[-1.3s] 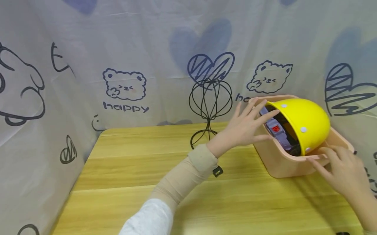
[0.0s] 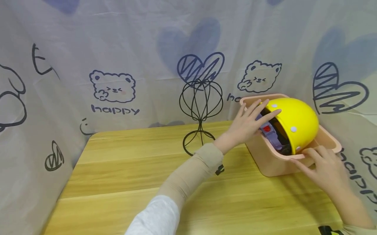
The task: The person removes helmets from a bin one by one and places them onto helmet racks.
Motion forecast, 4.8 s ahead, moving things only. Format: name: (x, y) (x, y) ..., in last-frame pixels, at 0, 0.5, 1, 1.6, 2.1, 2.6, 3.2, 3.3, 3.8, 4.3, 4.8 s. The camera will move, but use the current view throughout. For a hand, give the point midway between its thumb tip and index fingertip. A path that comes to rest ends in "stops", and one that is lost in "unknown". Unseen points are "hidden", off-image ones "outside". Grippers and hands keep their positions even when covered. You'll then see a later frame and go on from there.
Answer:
yellow hard hat: (292, 123) (292, 123) (291, 122) (289, 119) (290, 117) (288, 110) (283, 105) (282, 105) (278, 98) (272, 93) (270, 87)
left hand: (265, 122) (268, 129) (268, 124) (272, 127) (271, 129) (268, 125) (263, 119) (263, 117) (257, 113) (250, 111) (246, 107)

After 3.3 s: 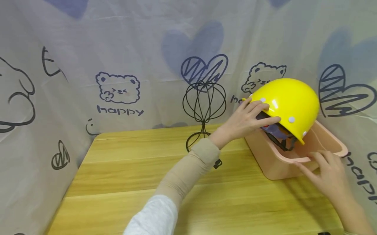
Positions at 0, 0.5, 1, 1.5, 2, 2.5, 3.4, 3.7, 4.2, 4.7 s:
yellow hard hat: (286, 107) (282, 101) (276, 95) (273, 89) (268, 76) (262, 63) (237, 51) (226, 54) (213, 62) (210, 71)
left hand: (266, 120) (260, 115) (253, 113) (249, 109) (241, 99) (236, 89) (220, 83) (210, 84) (199, 90) (196, 96)

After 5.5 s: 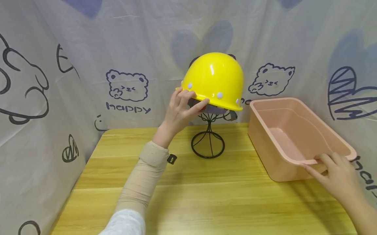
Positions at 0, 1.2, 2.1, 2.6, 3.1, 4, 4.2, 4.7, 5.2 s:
yellow hard hat: (214, 81) (212, 89) (211, 92) (212, 94) stops
left hand: (204, 104) (202, 117) (201, 128) (200, 131) (199, 133) (196, 130) (194, 130) (182, 131) (164, 136)
right hand: (300, 160) (301, 160) (301, 160) (301, 160) (302, 160) (301, 160) (301, 160) (304, 154) (296, 137)

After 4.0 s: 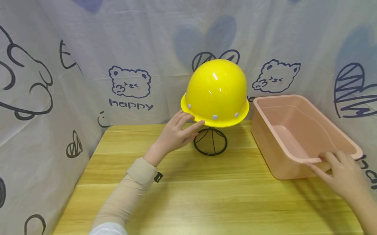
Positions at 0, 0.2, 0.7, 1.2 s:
left hand: (199, 127) (197, 127) (185, 128) (167, 133)
right hand: (305, 159) (305, 159) (309, 152) (300, 135)

